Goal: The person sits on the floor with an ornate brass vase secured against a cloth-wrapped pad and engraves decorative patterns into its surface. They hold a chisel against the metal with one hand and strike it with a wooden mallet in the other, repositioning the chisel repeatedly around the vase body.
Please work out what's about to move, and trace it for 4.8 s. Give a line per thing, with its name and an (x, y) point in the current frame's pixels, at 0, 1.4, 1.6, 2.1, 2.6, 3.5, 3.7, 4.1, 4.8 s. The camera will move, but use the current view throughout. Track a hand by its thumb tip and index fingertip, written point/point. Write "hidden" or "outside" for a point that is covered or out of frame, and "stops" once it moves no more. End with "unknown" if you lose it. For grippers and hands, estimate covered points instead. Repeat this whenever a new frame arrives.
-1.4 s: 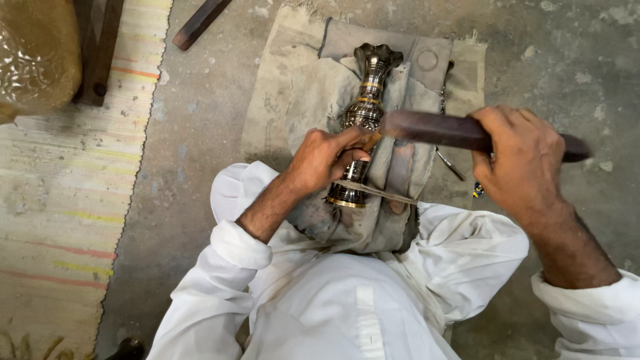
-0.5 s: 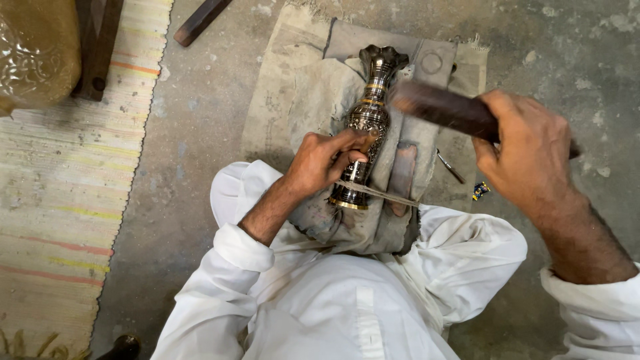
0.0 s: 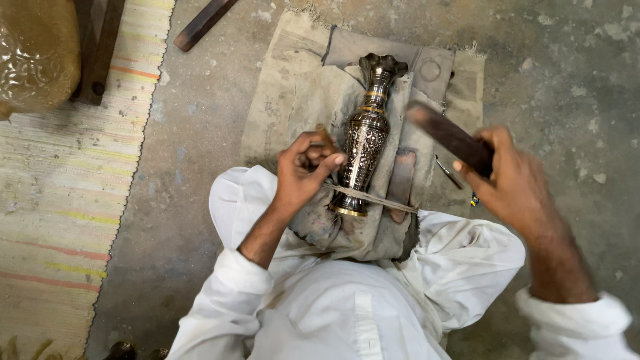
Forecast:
dark wooden mallet stick: (468, 150) (414, 254) (414, 254) (439, 238) (476, 197) (487, 188) (469, 220) (412, 254) (412, 254)
small wooden-handled chisel: (327, 148) (311, 162) (311, 140) (378, 112) (386, 132) (381, 131) (334, 131) (326, 187) (326, 142)
grey cloth strap: (370, 198) (360, 195) (363, 197) (363, 197) (363, 197) (363, 197) (363, 197) (369, 197) (369, 159)
left hand: (340, 155)/(333, 139) (312, 170)/(316, 154) (320, 144)/(315, 139) (374, 135)/(377, 115) (381, 149)/(385, 126) (382, 141)/(392, 123) (337, 148)/(336, 134) (338, 216)/(333, 182) (343, 150)/(334, 134)
right hand: (461, 168)/(482, 145) (402, 202)/(408, 191) (419, 227)/(428, 211) (443, 226)/(433, 216) (461, 206)/(463, 188) (474, 200)/(487, 173) (445, 222)/(453, 208) (413, 231)/(423, 216) (400, 155)/(407, 153)

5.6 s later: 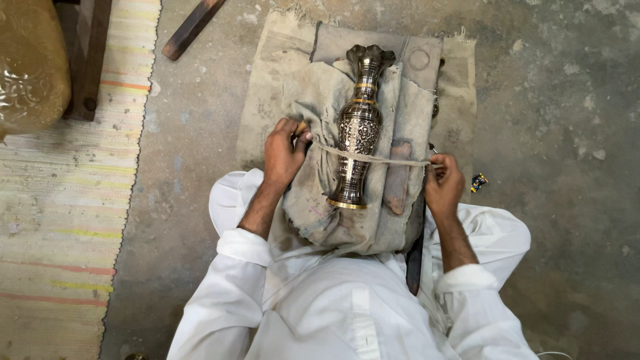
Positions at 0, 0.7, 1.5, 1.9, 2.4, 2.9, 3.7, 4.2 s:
dark wooden mallet stick: (415, 243) (421, 212) (427, 202) (449, 199) (455, 172) (458, 138) (464, 149) (461, 139)
small wooden-handled chisel: (299, 131) (312, 153) (346, 155) (358, 165) (361, 167) (362, 166) (363, 169) (362, 173)
left hand: (317, 125)/(310, 115) (319, 166)/(318, 152) (351, 172)/(351, 154) (357, 183)/(362, 154) (360, 184)/(364, 156) (362, 181)/(365, 154) (363, 185)/(369, 155) (357, 184)/(365, 159)
right hand: (421, 149)/(425, 141) (405, 220)/(421, 196) (412, 174)/(426, 180) (433, 187)/(432, 183) (440, 197)/(445, 180) (458, 158)/(455, 143) (460, 159)/(464, 143) (462, 163)/(467, 146)

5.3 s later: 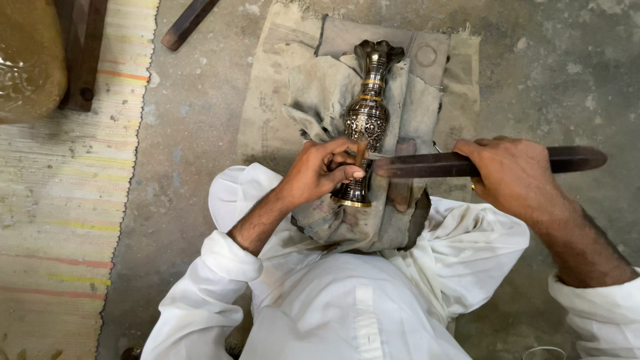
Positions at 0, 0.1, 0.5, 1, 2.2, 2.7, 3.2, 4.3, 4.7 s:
dark wooden mallet stick: (490, 162) (480, 168) (470, 158) (468, 136) (473, 162) (453, 163) (467, 159) (459, 156) (467, 161)
small wooden-handled chisel: (359, 159) (366, 162) (373, 164) (374, 164) (373, 163) (379, 164) stops
left hand: (363, 173)/(364, 149) (368, 177)/(370, 153) (371, 181)/(375, 155) stops
right hand: (477, 176)/(461, 153) (470, 183)/(461, 160) (455, 168)/(465, 151) (457, 166)/(465, 152) (460, 166)/(468, 149) (446, 178)/(459, 166) (457, 171)/(459, 153) (449, 172)/(459, 162) (457, 171)/(465, 156)

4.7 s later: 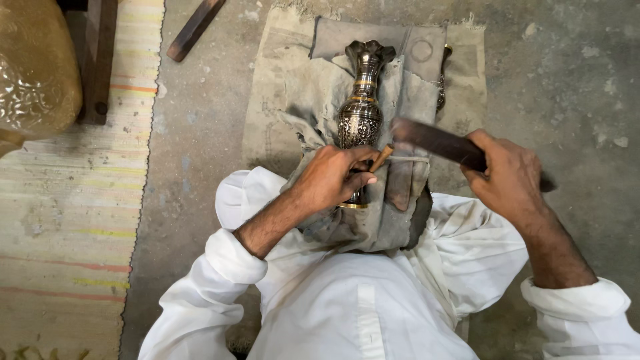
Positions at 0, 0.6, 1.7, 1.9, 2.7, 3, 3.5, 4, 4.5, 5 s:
dark wooden mallet stick: (473, 156) (448, 176) (455, 154) (456, 148) (466, 157) (466, 151) (466, 153) (464, 152) (464, 151) (456, 145)
small wooden-handled chisel: (379, 161) (372, 163) (375, 167) (375, 166) (374, 166) (372, 166) (370, 166) (368, 168) (366, 170) (363, 170)
left hand: (375, 179)/(376, 157) (370, 184)/(369, 157) (373, 188)/(371, 164) (371, 188)/(373, 162) (371, 189)/(374, 159) (371, 188)/(374, 160) (367, 188)/(372, 163) (364, 188)/(371, 163) (361, 189)/(370, 163) (358, 188)/(366, 164)
right hand: (463, 166)/(470, 151) (436, 199)/(438, 183) (453, 173)/(461, 152) (453, 171)/(458, 150) (455, 169)/(461, 151) (455, 165)/(460, 148) (456, 165)/(458, 146) (458, 163)/(454, 146) (453, 159)/(456, 142) (451, 155)/(458, 136)

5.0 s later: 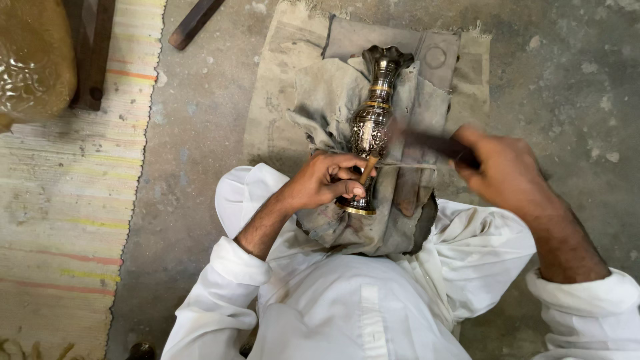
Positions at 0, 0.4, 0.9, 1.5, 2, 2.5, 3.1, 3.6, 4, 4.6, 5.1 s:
dark wooden mallet stick: (460, 152) (467, 146) (462, 157) (463, 170) (474, 168) (479, 166) (480, 149) (484, 150) (486, 151) (486, 143) (488, 144)
small wooden-handled chisel: (367, 172) (364, 171) (352, 166) (387, 165) (383, 165) (382, 165) (377, 165) (374, 165) (369, 168) (363, 167) (358, 166)
left hand: (361, 190)/(370, 167) (360, 189)/(370, 168) (351, 181)/(357, 159) (384, 181)/(386, 157) (379, 183)/(380, 160) (377, 180)/(378, 158) (375, 181)/(378, 152) (369, 180)/(373, 154) (366, 182)/(371, 155) (360, 183)/(366, 156) (355, 179)/(361, 154)
right hand: (455, 161)/(462, 143) (457, 159)/(460, 138) (456, 165)/(451, 147) (452, 183)/(465, 171) (470, 177)/(471, 162) (471, 171)/(475, 152) (476, 164)/(484, 147) (475, 160)/(484, 147) (470, 154)/(478, 139) (469, 153)/(469, 132) (467, 151)/(467, 136)

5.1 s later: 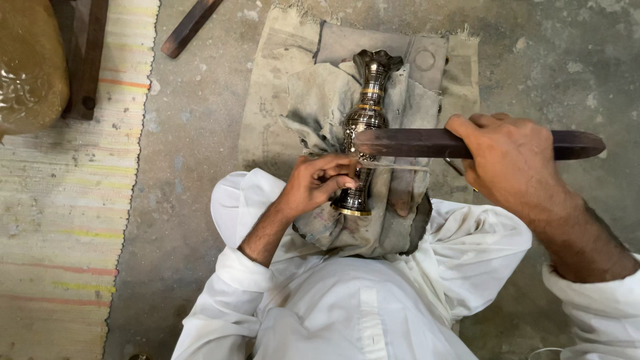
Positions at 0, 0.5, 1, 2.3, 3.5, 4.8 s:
dark wooden mallet stick: (480, 143) (369, 223) (372, 213) (465, 160) (470, 168) (481, 157)
small wooden-handled chisel: (353, 168) (305, 171) (303, 169) (383, 162) (378, 165) (369, 167)
left hand: (350, 181)/(355, 157) (314, 178)/(310, 162) (313, 178)/(308, 161) (377, 179)/(378, 157) (376, 181)/(377, 157) (367, 184)/(368, 157)
right hand: (460, 151)/(459, 135) (371, 227)/(376, 212) (372, 219)/(379, 206) (458, 180)/(467, 165) (465, 176)/(466, 160) (469, 166)/(470, 151)

